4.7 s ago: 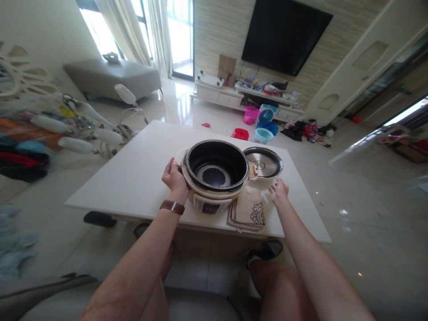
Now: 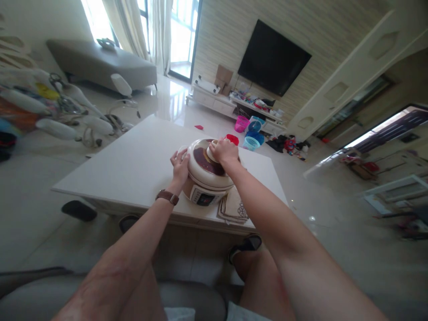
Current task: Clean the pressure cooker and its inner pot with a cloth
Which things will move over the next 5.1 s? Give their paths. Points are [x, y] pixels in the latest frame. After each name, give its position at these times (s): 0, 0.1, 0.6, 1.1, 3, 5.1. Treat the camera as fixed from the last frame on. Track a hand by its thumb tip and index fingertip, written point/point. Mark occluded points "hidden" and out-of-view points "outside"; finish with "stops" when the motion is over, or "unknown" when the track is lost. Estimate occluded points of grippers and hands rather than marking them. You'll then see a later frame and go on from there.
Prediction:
cream and maroon pressure cooker lid: hidden [208, 161] [210, 161] [209, 162] [216, 152] [223, 150]
folded beige patterned cloth: [232, 207] [232, 207] [232, 207] [232, 207] [232, 207] [251, 195]
pressure cooker body with inner pot: [207, 185] [207, 185] [207, 185] [207, 185] [211, 177] [217, 177]
left hand: [187, 154]/[187, 150] [187, 154]/[187, 150] [185, 155]/[186, 150] [186, 155]/[186, 150] [194, 159]/[195, 153] [231, 183]/[243, 194]

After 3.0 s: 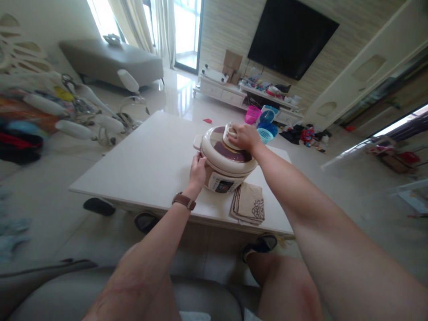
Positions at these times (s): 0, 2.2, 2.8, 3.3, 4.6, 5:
folded beige patterned cloth: [248, 203] [271, 196] [228, 162] [226, 147] [219, 141] [230, 150]
left hand: [203, 157]/[204, 150] [245, 182]/[259, 194] [208, 159]/[213, 157] [224, 165]/[222, 147] [222, 149]/[216, 136] [225, 162]/[219, 148]
right hand: [226, 136]/[231, 133] [283, 193]/[276, 187] [282, 181]/[275, 185] [275, 180]/[269, 185] [286, 182]/[282, 186] [283, 179]/[277, 184]

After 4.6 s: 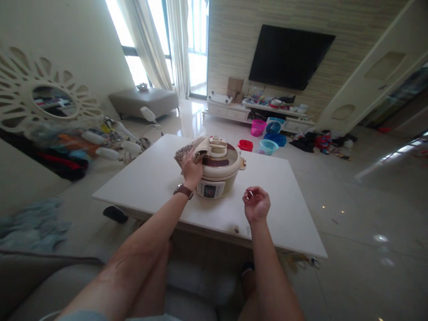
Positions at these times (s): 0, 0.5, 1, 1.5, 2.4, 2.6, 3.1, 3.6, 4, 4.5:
folded beige patterned cloth: [191, 152] [200, 159] [188, 177] [182, 172] [193, 191] [196, 197] [181, 168] [182, 172] [195, 154] [187, 158]
left hand: [202, 160]/[197, 149] [203, 171]/[199, 159] [197, 183]/[194, 179] [189, 174]/[191, 174] unknown
right hand: [258, 187]/[254, 191] [255, 185]/[249, 189] [246, 183]/[243, 186] [245, 184]/[241, 186] [245, 185]/[242, 187] [244, 185]/[242, 187] [240, 185]/[238, 187] stops

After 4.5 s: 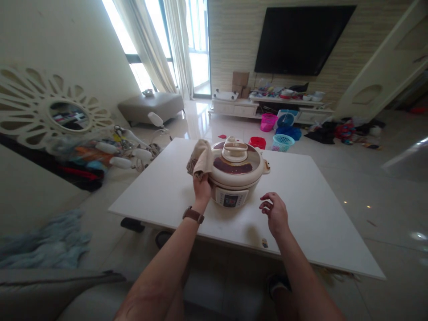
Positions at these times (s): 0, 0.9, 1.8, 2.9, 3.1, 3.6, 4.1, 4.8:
folded beige patterned cloth: [203, 166] [191, 174] [191, 160] [206, 162] [209, 162] [220, 164] [196, 161] [216, 194]

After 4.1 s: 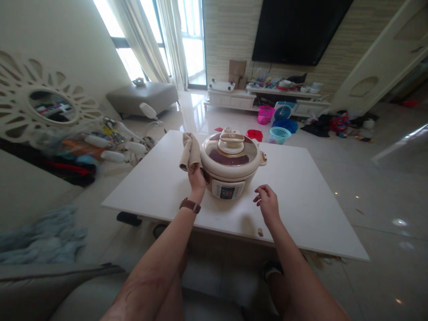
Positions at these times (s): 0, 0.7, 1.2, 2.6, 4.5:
folded beige patterned cloth: [191, 153] [212, 187] [191, 173] [216, 201] hidden
left hand: [197, 161]/[196, 157] [224, 200]/[219, 189] [200, 175]/[201, 172] [217, 199]/[223, 197] unknown

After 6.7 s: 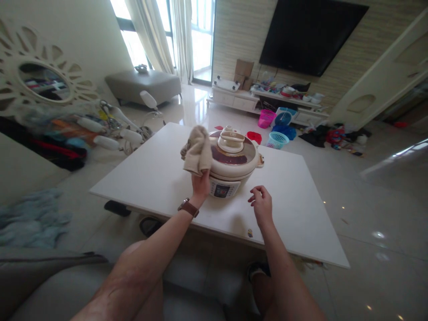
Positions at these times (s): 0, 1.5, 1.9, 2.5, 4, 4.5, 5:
folded beige patterned cloth: [197, 151] [229, 193] [238, 174] [250, 147] hidden [250, 189] [246, 195]
left hand: [209, 163]/[205, 154] [220, 178]/[230, 181] [228, 180]/[237, 189] [219, 177]/[223, 191] [195, 168]/[198, 168] [195, 166]/[196, 165] [197, 177]/[197, 176]

